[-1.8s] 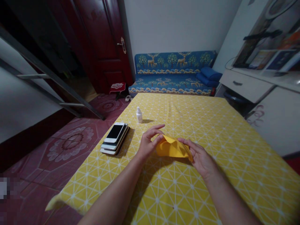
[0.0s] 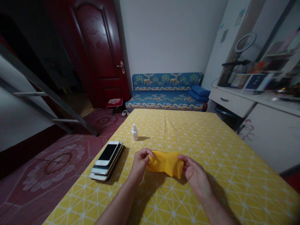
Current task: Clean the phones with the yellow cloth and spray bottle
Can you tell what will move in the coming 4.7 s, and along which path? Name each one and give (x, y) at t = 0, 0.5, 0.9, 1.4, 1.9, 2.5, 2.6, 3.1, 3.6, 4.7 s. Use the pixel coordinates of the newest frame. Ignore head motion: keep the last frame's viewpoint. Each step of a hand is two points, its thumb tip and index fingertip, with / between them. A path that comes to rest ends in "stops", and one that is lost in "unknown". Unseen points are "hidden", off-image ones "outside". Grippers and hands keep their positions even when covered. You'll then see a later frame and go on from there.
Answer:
yellow cloth: (165, 162) (168, 165) (178, 166) (173, 167) (170, 170) (172, 174) (173, 172) (175, 167) (175, 167) (193, 158)
small white phone: (107, 153) (107, 153) (107, 153) (107, 153) (107, 153) (107, 153) (107, 153) (109, 149) (107, 153) (171, 166)
left hand: (154, 155)/(153, 158) (156, 153)/(154, 155) (167, 160)/(168, 157) (167, 165)/(166, 154) (166, 161)/(164, 152) (168, 161)/(165, 163) (167, 160)/(164, 161) (120, 152)/(118, 142) (112, 154)/(100, 143) (177, 175)/(166, 154)
right hand: (187, 158)/(182, 156) (181, 162)/(177, 158) (182, 159)/(178, 159) (176, 162)/(173, 162) (173, 166)/(169, 162) (172, 166)/(169, 162) (173, 164)/(171, 162) (175, 162)/(175, 162) (175, 162)/(175, 161) (189, 156)/(192, 154)

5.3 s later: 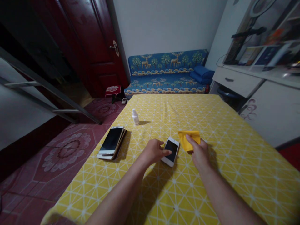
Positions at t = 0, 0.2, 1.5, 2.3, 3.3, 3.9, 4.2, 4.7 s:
yellow cloth: (188, 139) (188, 139) (183, 134) (170, 134) (168, 149) (170, 135) (173, 140) (173, 143)
left hand: (171, 152)/(166, 153) (172, 168)/(173, 150) (176, 164)/(168, 134) (175, 164)/(164, 130) (177, 165)/(164, 130) unknown
right hand: (185, 137)/(188, 134) (185, 136)/(187, 135) (178, 135)/(180, 134) (169, 136)/(171, 135) (170, 154)/(170, 151) (168, 137)/(171, 137) (171, 143)/(173, 142) (172, 147)/(174, 146)

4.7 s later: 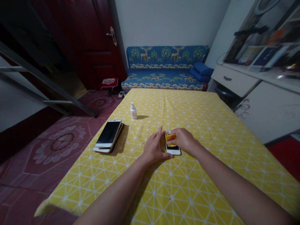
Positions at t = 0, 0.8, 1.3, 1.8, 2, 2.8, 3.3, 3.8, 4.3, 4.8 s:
yellow cloth: (171, 138) (176, 141) (179, 138) (177, 131) (179, 137) (178, 130) (170, 129) (180, 145) (171, 147) (176, 147)
right hand: (170, 142)/(171, 140) (174, 144)/(176, 143) (176, 141)/(179, 141) (175, 133)/(176, 131) (177, 141)/(178, 139) (175, 133)/(176, 127) (167, 132)/(169, 128) (178, 148)/(179, 146) (171, 150)/(173, 149) (174, 148)/(175, 147)

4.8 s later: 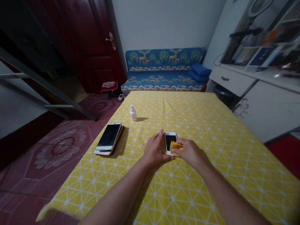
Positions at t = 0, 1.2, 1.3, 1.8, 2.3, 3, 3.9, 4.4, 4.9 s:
yellow cloth: (176, 148) (183, 145) (184, 145) (184, 141) (182, 150) (174, 154) (178, 152) (177, 134) (176, 148)
right hand: (174, 149)/(175, 148) (180, 156)/(177, 145) (183, 155)/(178, 145) (184, 139)/(180, 139) (185, 150)/(180, 148) (181, 160)/(172, 155) (186, 158)/(177, 153) (178, 136)/(173, 134) (183, 155)/(174, 150)

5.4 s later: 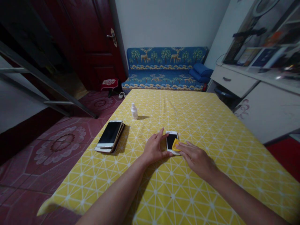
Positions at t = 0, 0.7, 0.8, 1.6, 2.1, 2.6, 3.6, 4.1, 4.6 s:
yellow cloth: (176, 146) (172, 137) (174, 141) (171, 132) (169, 136) (171, 149) (176, 134) (175, 130) (178, 137)
right hand: (183, 151)/(174, 147) (177, 142)/(170, 139) (179, 148)/(170, 144) (175, 136)/(169, 134) (173, 141)/(164, 138) (176, 155)/(166, 152) (181, 139)/(174, 134) (179, 132)/(172, 130) (182, 141)/(173, 138)

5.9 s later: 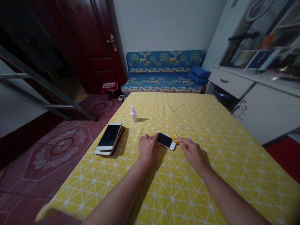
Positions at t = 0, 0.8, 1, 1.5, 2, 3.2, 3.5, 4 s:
small white phone: (165, 141) (165, 141) (164, 139) (164, 140) (171, 149) (169, 140) stops
left hand: (158, 142)/(158, 133) (161, 146)/(160, 129) (162, 145)/(158, 127) (166, 147)/(159, 134) (171, 164)/(169, 146) (170, 152)/(166, 134) stops

